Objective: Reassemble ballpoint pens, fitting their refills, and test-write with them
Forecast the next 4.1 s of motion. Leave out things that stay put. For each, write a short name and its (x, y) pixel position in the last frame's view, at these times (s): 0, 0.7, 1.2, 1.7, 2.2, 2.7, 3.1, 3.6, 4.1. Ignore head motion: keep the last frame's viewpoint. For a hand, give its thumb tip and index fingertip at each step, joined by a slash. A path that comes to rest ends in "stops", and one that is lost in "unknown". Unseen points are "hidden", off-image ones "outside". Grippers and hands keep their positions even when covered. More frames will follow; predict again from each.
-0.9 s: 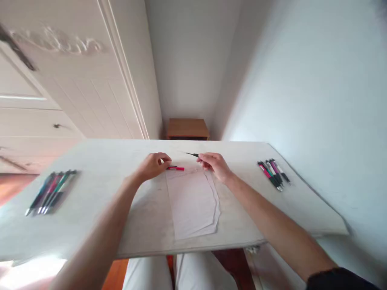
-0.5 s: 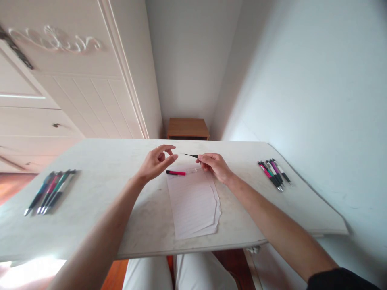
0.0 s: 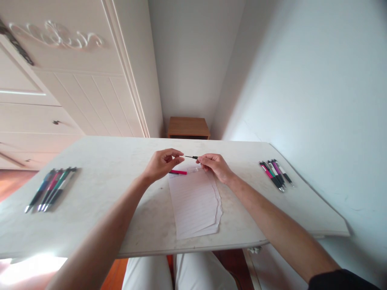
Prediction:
black pen grip section: (199, 159) (197, 161) (205, 156) (217, 148) (212, 156) stops
left hand: (184, 158)/(183, 157) (181, 155)/(178, 159) (174, 149)/(172, 154) (174, 148)/(171, 154) (177, 151)/(174, 156) (178, 152)/(174, 158) (177, 152)/(174, 157) (183, 156)/(180, 162) (182, 157)/(178, 160)
right hand: (198, 158)/(198, 164) (197, 160)/(195, 165) (203, 158)/(203, 160) (215, 150)/(212, 149) (215, 156)/(209, 155) (213, 159)/(209, 155) (209, 155)/(207, 151) (201, 162)/(200, 163) (207, 159)/(205, 159)

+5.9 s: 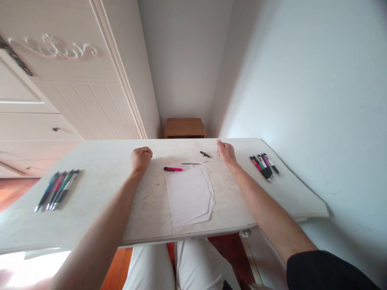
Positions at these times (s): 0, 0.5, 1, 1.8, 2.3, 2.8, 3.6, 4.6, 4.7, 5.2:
pink pen barrel: (174, 169) (174, 169) (174, 169) (174, 169) (174, 169) (173, 169) (173, 165) (169, 167) (170, 168) (181, 170)
left hand: (148, 158)/(152, 158) (149, 157)/(152, 158) (149, 160)/(152, 161) (149, 163)/(153, 164) (164, 164)/(167, 158) (171, 171)/(172, 168) (168, 164)/(173, 165) (169, 169)/(172, 169) (169, 169)/(172, 169) (177, 174)/(179, 173)
right hand: (217, 140)/(219, 153) (219, 146)/(220, 156) (220, 148)/(219, 157) (218, 148)/(217, 157) (219, 147)/(216, 156) (196, 164)/(187, 165) (192, 169)/(192, 169) (191, 171)/(189, 171) (191, 173)/(189, 175) (193, 166)/(189, 165)

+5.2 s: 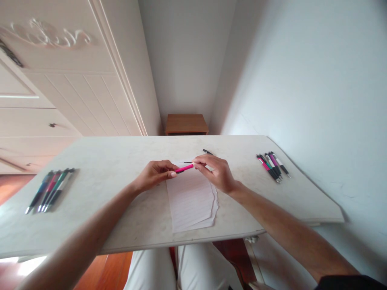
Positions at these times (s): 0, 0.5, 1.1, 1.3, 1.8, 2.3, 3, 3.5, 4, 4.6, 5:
pink pen barrel: (183, 169) (180, 169) (179, 172) (179, 173) (173, 167) (168, 169) (170, 173) stops
left hand: (178, 174)/(180, 172) (177, 173)/(179, 172) (177, 175)/(179, 173) (177, 174)/(179, 173) (175, 168)/(178, 168) (171, 167)/(173, 166) (177, 165)/(177, 162) (190, 162)/(192, 158) (186, 162)/(192, 159) (182, 163)/(186, 158) (181, 163)/(186, 162)
right hand: (196, 165)/(192, 164) (196, 167)/(192, 161) (194, 171)/(191, 167) (194, 174)/(191, 168) (211, 154)/(208, 151) (211, 160)/(209, 162) (206, 157)/(205, 160) (205, 157)/(203, 156) stops

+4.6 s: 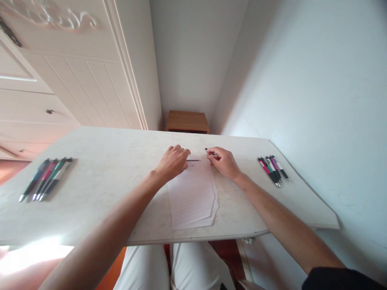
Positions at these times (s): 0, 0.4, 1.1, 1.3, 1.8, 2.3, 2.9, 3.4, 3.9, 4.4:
thin ink refill: (192, 160) (191, 161) (184, 152) (182, 154) (181, 152) (191, 155) (193, 156) (196, 159) (194, 155) (194, 155)
left hand: (183, 160)/(188, 156) (182, 160)/(188, 159) (180, 160)/(185, 157) (178, 157)/(179, 154) (174, 155)/(175, 157) (183, 155)/(185, 157) (184, 155)/(187, 157) (187, 158)/(190, 160) (184, 154)/(187, 156) (184, 154)/(187, 157)

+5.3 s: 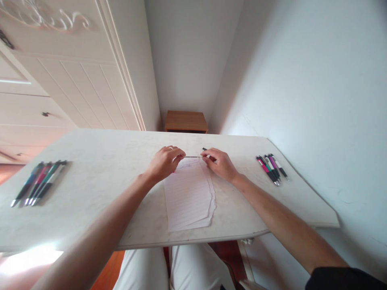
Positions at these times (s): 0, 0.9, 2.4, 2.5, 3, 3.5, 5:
pink pen barrel: hidden hidden (167, 156) (167, 156) (170, 157) (178, 164) (180, 163)
left hand: (182, 156)/(185, 159) (188, 162)/(191, 163) (173, 158)/(171, 158) (173, 157)/(171, 158) (175, 159)/(174, 159) (181, 165)/(181, 166) (184, 164)/(184, 164)

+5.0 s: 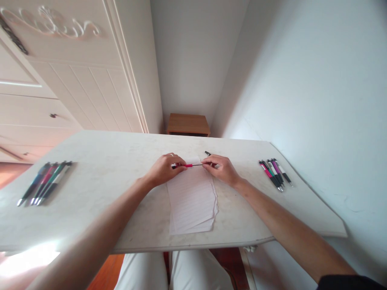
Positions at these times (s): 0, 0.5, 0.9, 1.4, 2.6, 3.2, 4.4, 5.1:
pink pen barrel: (183, 166) (182, 164) (180, 162) (179, 161) (177, 159) (184, 163) (184, 162) (183, 160)
black pen grip section: (209, 154) (209, 154) (210, 155) (213, 154) (209, 155) (202, 161) stops
thin ink refill: (197, 165) (198, 162) (196, 160) (194, 159) (194, 156) hidden hidden hidden
left hand: (186, 167)/(187, 167) (186, 164)/(186, 165) (184, 162)/(184, 164) (182, 162)/(183, 162) (180, 159)/(181, 160) (188, 164)/(189, 164) (190, 164)/(191, 162) (188, 161)/(187, 155)
right hand: (203, 164)/(201, 165) (211, 155)/(209, 148) (212, 158)/(210, 155) (216, 155)/(214, 156) (213, 155)/(210, 155) (204, 162)/(203, 161) stops

